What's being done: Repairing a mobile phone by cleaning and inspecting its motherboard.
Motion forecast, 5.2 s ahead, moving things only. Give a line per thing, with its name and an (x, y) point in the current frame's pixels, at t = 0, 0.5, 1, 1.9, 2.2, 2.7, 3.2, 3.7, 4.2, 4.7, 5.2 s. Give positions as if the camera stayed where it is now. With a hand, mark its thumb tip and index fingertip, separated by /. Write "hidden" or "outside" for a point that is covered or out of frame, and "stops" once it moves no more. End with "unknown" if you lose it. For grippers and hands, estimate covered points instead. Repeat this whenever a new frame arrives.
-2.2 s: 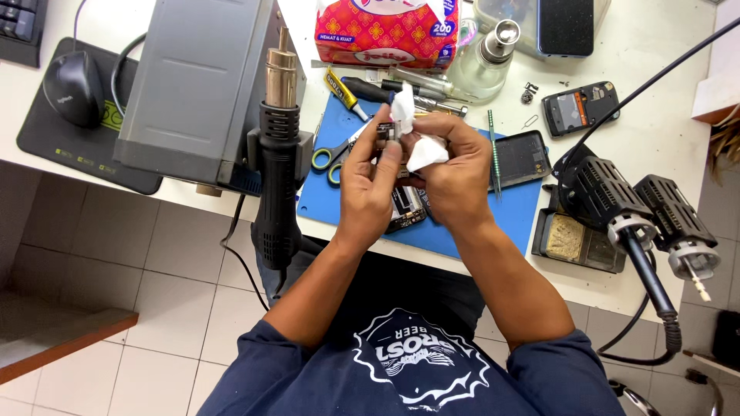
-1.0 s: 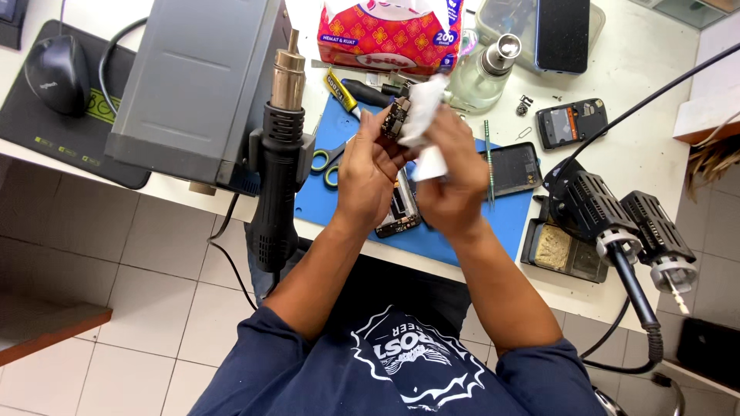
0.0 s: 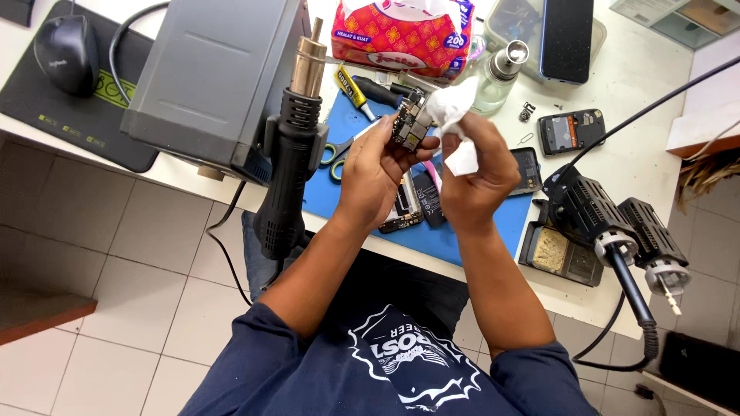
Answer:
small phone motherboard: (409, 122) (410, 116) (394, 120) (391, 105) (397, 105) (395, 124) (414, 104) (467, 76) (485, 62) (467, 69) (467, 74)
crumpled white tissue: (452, 118) (432, 137) (415, 127) (442, 126) (441, 126) (427, 110) (444, 117) (516, 90) (521, 91) (521, 95) (507, 98)
left hand: (385, 117)/(419, 113) (388, 114)/(414, 103) (385, 119)/(404, 102) (351, 113)/(390, 99) (363, 113)/(395, 98) (397, 141)/(400, 117) (409, 117)/(410, 81) (447, 69)/(464, 57) (476, 68)/(477, 22) (458, 70)/(460, 47) (465, 77)/(461, 48)
right hand: (448, 133)/(459, 115) (431, 134)/(435, 110) (413, 137)/(405, 113) (440, 141)/(435, 114) (440, 142)/(436, 112) (418, 137)/(420, 97) (442, 120)/(444, 94) (494, 83)/(517, 71) (496, 81)/(504, 81) (517, 79)/(502, 78) (495, 91)/(485, 104)

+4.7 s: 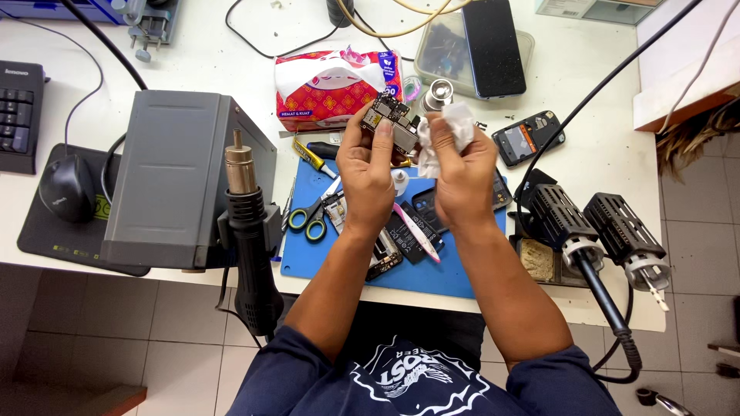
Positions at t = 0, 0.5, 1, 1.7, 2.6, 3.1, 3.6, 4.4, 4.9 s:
small phone motherboard: (392, 124) (396, 126) (401, 121) (422, 113) (441, 117) (429, 119) (425, 133) (405, 151) (408, 164)
crumpled white tissue: (447, 133) (441, 136) (423, 155) (411, 146) (402, 113) (378, 120) (360, 123) (386, 121) (393, 139)
left hand: (383, 127)/(381, 106) (391, 132)/(382, 107) (391, 128)/(387, 108) (413, 141)/(414, 111) (396, 140)/(392, 115) (383, 133)/(379, 116) (348, 125)/(364, 129) (385, 126)/(392, 112) (401, 132)/(406, 126)
right hand: (438, 121)/(427, 122) (427, 133)/(422, 146) (431, 126)/(432, 107) (436, 120)/(438, 107) (475, 111)/(426, 101) (465, 110)/(416, 114) (479, 115)/(417, 120) (422, 129)/(396, 165) (420, 137)/(400, 171)

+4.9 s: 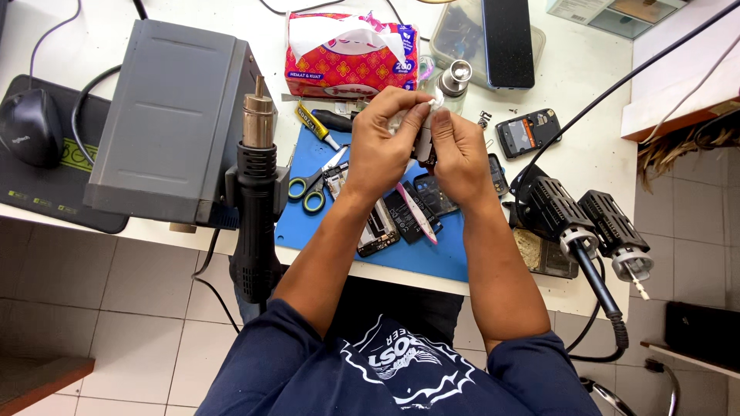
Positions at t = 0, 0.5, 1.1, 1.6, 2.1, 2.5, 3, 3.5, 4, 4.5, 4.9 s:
small phone motherboard: (424, 139) (420, 109) (435, 115) (436, 84) (455, 88) (443, 84) (436, 92) (441, 119) (437, 104) (432, 113) (429, 116)
crumpled white tissue: (419, 109) (381, 66) (410, 98) (444, 100) (454, 106) (453, 106) (433, 106) (423, 89) (371, 98) (381, 120) (381, 121)
left hand: (428, 103)/(435, 96) (369, 81)/(372, 61) (414, 96)/(414, 83) (444, 109)/(446, 102) (447, 120)/(454, 112) (456, 120)/(462, 112) (446, 113)/(451, 106) (419, 96)/(424, 82) (356, 80)/(362, 65) (404, 91)/(415, 95) (405, 95)/(408, 115)
right hand: (442, 112)/(415, 145) (439, 118)/(433, 107) (455, 112)/(445, 106) (464, 102)/(453, 97) (486, 101)/(473, 91) (479, 102)/(465, 94) (466, 108)/(453, 103) (467, 111)/(454, 106) (464, 108)/(452, 101) (459, 111)/(447, 107) (459, 110)/(444, 107)

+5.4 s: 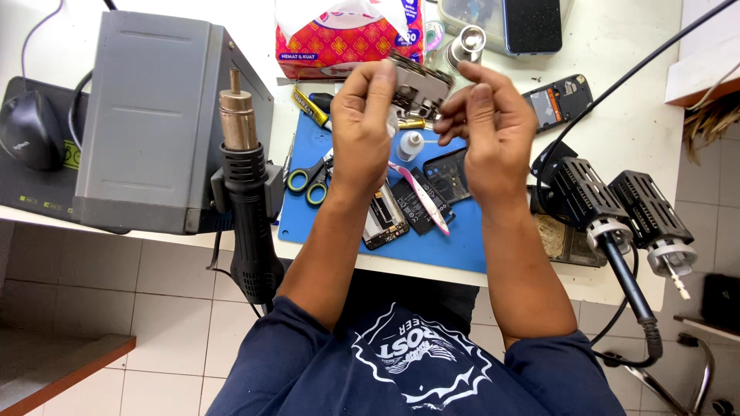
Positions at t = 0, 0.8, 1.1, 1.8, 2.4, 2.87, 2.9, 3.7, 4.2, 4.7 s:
small phone motherboard: (419, 87) (417, 108) (376, 129) (392, 158) (375, 151) (392, 160) (393, 162) (444, 179) (448, 176) (437, 185)
crumpled white tissue: (387, 128) (380, 172) (348, 255) (318, 255) (261, 272) (363, 233) (368, 225) (462, 194) (453, 203) (419, 227)
pink and white toothbrush: (421, 196) (421, 196) (421, 196) (421, 196) (421, 196) (421, 196) (421, 196) (421, 196) (421, 196) (391, 165)
left hand: (387, 70)/(402, 82) (415, 109)/(420, 91) (381, 123)/(383, 107) (402, 156)/(399, 130) (396, 138)/(397, 107) (392, 143)/(397, 116) (395, 148)/(400, 120) (373, 151)/(388, 133) (346, 164)/(377, 139) (332, 167)/(340, 145)
right hand: (475, 86)/(455, 70) (422, 119)/(422, 131) (399, 137)/(404, 140) (427, 135)/(423, 134) (406, 143)/(396, 141) (431, 136)/(445, 122) (432, 138)/(447, 123) (465, 168)/(463, 158) (437, 182)/(441, 176) (410, 184)/(423, 173)

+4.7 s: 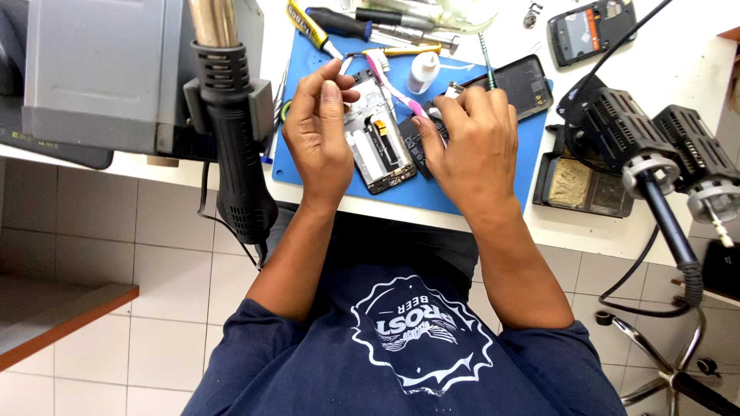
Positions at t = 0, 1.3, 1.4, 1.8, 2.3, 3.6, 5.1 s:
pink and white toothbrush: (399, 92) (390, 105) (394, 103) (460, 75) (463, 68) (421, 80) (508, 5)
opened phone frame with screen: (375, 133) (365, 135) (368, 132) (381, 101) (380, 117) (369, 84) (422, 87)
left hand: (330, 90)/(340, 64) (356, 149)/(330, 106) (355, 148)/(327, 104) (365, 148)/(326, 116) (377, 90)/(378, 81) (365, 57)/(371, 51) (335, 72)/(380, 8)
right hand: (419, 119)/(435, 106) (389, 144)/(396, 79) (390, 146)/(395, 81) (411, 109)/(435, 56) (416, 109)/(426, 62) (456, 94)/(453, 96) (499, 40)/(487, 25)

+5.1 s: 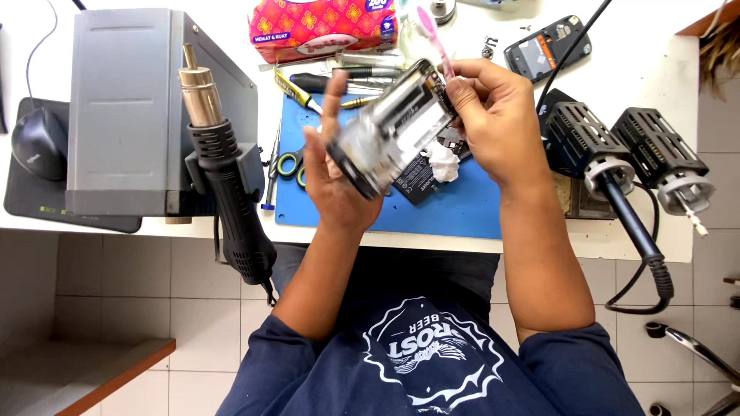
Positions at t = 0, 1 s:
pink and white toothbrush: (442, 58) (406, 113)
opened phone frame with screen: (391, 129) (374, 131)
left hand: (308, 131)/(343, 73) (336, 159)/(356, 86)
right hand: (450, 81)/(438, 71) (422, 132)/(406, 135)

